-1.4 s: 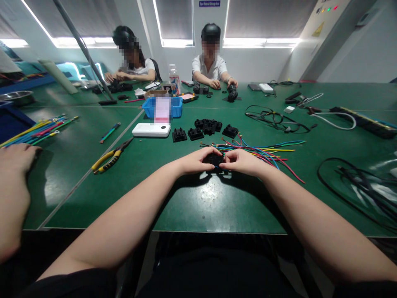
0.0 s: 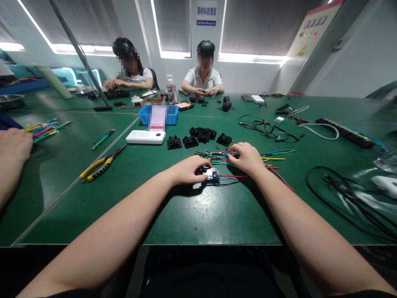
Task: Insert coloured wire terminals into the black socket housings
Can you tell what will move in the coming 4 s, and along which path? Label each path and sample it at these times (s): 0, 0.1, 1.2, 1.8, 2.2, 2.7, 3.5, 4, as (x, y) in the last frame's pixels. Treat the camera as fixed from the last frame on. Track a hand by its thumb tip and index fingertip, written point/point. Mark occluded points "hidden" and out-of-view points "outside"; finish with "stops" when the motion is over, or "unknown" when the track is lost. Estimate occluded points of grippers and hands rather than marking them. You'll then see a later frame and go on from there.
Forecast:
left hand: (207, 178)/(212, 171) (207, 178)/(212, 170) (199, 166)/(206, 165) (198, 163)/(202, 161) (198, 165)/(202, 163) (197, 163)/(201, 163) (200, 164)/(202, 163) (204, 166)/(205, 164)
right hand: (229, 156)/(231, 155) (229, 154)/(231, 155) (224, 166)/(221, 166) (225, 164)/(221, 164) (225, 163)/(221, 158) (227, 163)/(226, 162) (226, 164)/(224, 163) (224, 163)/(222, 161)

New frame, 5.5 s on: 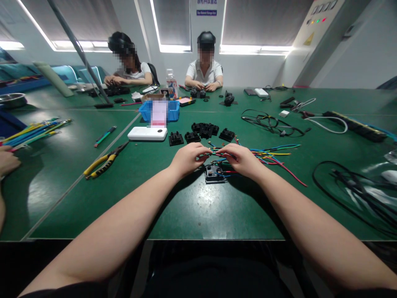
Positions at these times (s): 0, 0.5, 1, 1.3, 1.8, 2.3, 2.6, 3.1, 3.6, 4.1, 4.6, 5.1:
left hand: (207, 157)/(212, 154) (208, 159)/(213, 157) (209, 158)/(216, 155) (207, 161)/(217, 161) (207, 158)/(214, 157) (209, 158)/(212, 156) (210, 158)/(212, 156) (206, 153)/(210, 151) (207, 159)/(212, 159) (207, 160)/(210, 158) (207, 156)/(208, 154) (212, 159)/(212, 157)
right hand: (226, 156)/(216, 155) (226, 156)/(216, 157) (223, 156)/(217, 157) (224, 158)/(217, 161) (224, 158)/(216, 158) (225, 157)/(217, 157) (223, 159)/(214, 157) (226, 154)/(219, 152) (227, 156)/(222, 157) (227, 155)/(223, 156) (229, 153)/(226, 153) (225, 155)/(220, 155)

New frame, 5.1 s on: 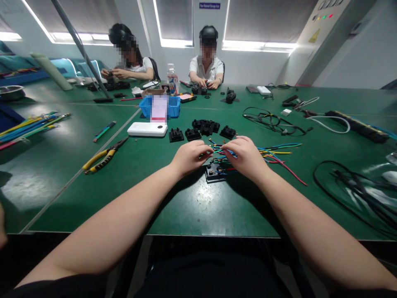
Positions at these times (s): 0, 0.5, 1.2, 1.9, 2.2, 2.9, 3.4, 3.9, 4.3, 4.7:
green wire with terminal: (226, 151) (227, 161) (227, 152) stops
right hand: (225, 152)/(220, 152) (225, 157)/(218, 162) (225, 156)/(223, 156) (225, 160)/(222, 161) (227, 154)/(222, 154) (225, 154)/(217, 154) (226, 153)/(220, 152) (222, 159)/(220, 160) (224, 161)/(223, 161) (225, 157)/(225, 158)

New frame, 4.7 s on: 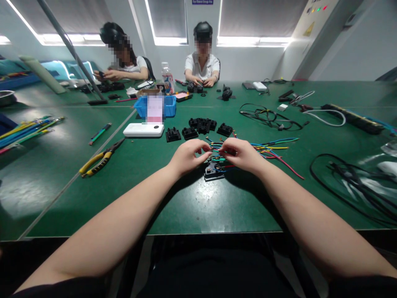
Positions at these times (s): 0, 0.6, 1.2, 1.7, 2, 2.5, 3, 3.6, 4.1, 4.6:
black socket housing with attached wires: (214, 171) (214, 171) (214, 171) (214, 171) (211, 168) (208, 164) stops
left hand: (211, 155)/(210, 153) (210, 157)/(214, 157) (210, 158)/(214, 157) (211, 160)/(214, 152) (210, 162)/(209, 161) (210, 162)/(210, 158) (210, 166)/(211, 160) stops

